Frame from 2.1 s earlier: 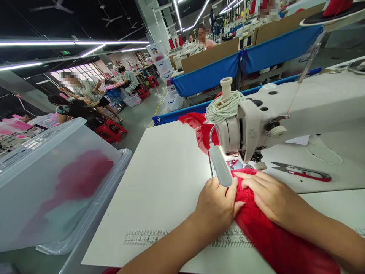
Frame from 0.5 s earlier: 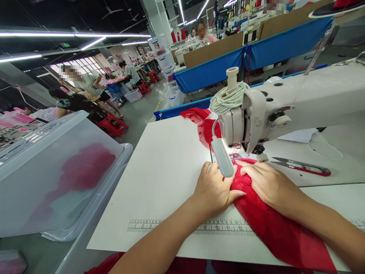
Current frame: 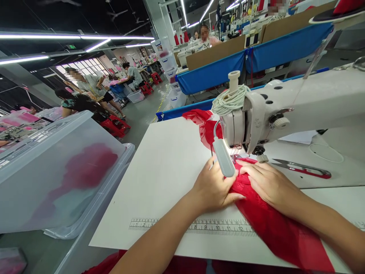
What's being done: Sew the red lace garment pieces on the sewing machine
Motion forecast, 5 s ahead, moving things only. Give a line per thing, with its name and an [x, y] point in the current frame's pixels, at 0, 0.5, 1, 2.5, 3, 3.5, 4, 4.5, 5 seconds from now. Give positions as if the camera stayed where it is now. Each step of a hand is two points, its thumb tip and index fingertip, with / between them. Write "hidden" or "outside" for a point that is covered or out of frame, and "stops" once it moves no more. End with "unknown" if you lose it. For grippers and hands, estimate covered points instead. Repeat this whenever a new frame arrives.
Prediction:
red lace garment piece: [266, 215] [263, 211] [259, 208] [260, 206] [259, 202] [260, 201] [259, 197] [261, 201] [249, 198]
left hand: [249, 199]/[236, 175] [248, 195]/[233, 182] [255, 213]/[237, 177] [252, 208]/[238, 179] [249, 206]/[241, 178] [244, 198]/[240, 177] [217, 147]/[215, 139] [236, 195]/[235, 202] [228, 204]/[226, 206]
right hand: [252, 176]/[241, 178] [260, 181]/[242, 182] [263, 181]/[245, 181] [267, 179]/[251, 185] [260, 175]/[253, 183] [263, 173]/[248, 177] [268, 173]/[248, 175] [265, 176]/[244, 175] [271, 208]/[253, 194]

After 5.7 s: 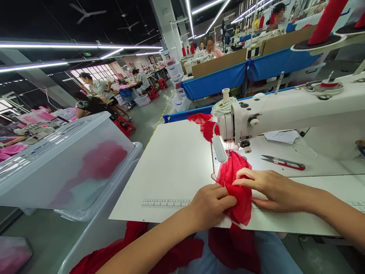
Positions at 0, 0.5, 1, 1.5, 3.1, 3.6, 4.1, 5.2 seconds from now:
red lace garment piece: [236, 181] [236, 178] [238, 181] [240, 180] [254, 158] [251, 161] [244, 181] [241, 184]
left hand: [227, 203]/[230, 204] [238, 205]/[241, 194] [223, 184]/[225, 189] [218, 172]/[223, 177] [237, 165]/[224, 163] [227, 162]/[223, 166] [225, 167]/[228, 172] [224, 171]/[231, 166]
right hand: [252, 194]/[237, 189] [247, 178]/[244, 181] [252, 173]/[245, 178] [245, 169]/[247, 174] [249, 147]/[248, 147] unknown

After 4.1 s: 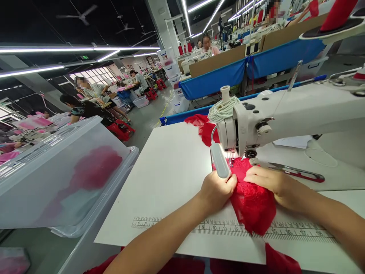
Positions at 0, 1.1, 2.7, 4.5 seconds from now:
left hand: [228, 179]/[231, 183] [226, 183]/[234, 176] [228, 177]/[230, 177] [231, 192]/[235, 172]

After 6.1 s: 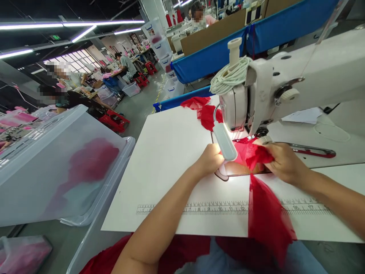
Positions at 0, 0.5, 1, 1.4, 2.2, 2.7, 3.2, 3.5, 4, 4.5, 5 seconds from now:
red lace garment piece: [250, 154] [250, 155] [250, 156] [253, 164] [255, 169] [255, 169] [253, 168] [251, 167] [251, 168] [250, 162] [245, 152]

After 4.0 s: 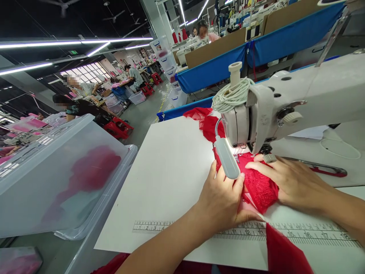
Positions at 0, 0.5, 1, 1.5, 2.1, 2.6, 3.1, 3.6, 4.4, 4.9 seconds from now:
red lace garment piece: [255, 184] [255, 178] [249, 167] [248, 167] [250, 170] [251, 176] [250, 175] [251, 173] [249, 172] [248, 171]
left hand: [271, 223]/[242, 177] [231, 181]/[240, 184] [233, 184]/[239, 188] [239, 174]/[229, 185] [230, 184]/[233, 192] [245, 196]/[243, 193] [281, 235]/[245, 183] [276, 224]/[243, 180] [275, 228]/[242, 176] [243, 193]/[242, 172]
right hand: [273, 178]/[251, 170] [256, 185]/[254, 189] [255, 177]/[254, 183] [268, 169]/[252, 165] [264, 183]/[249, 181] [278, 178]/[260, 181] [277, 179]/[263, 183] [277, 177]/[260, 179] [278, 170]/[262, 175] [269, 172]/[253, 164]

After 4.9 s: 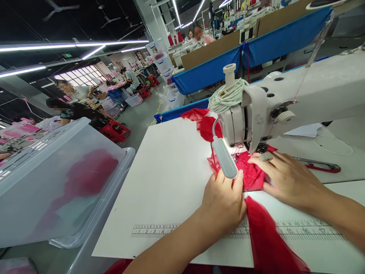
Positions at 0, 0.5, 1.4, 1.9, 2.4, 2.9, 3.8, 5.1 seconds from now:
red lace garment piece: [246, 170] [244, 160] [246, 167] [244, 168] [242, 165] [240, 163] [240, 159] [239, 158]
red lace garment piece: [269, 242] [269, 242] [269, 242] [269, 242] [269, 242] [269, 242] [267, 225] [267, 226]
right hand: [267, 170]/[251, 163] [250, 169]/[247, 176] [266, 175]/[256, 181] [266, 175]/[255, 180] [266, 172]/[251, 174] [266, 169]/[252, 172] [259, 173]/[243, 173] [256, 168]/[241, 166]

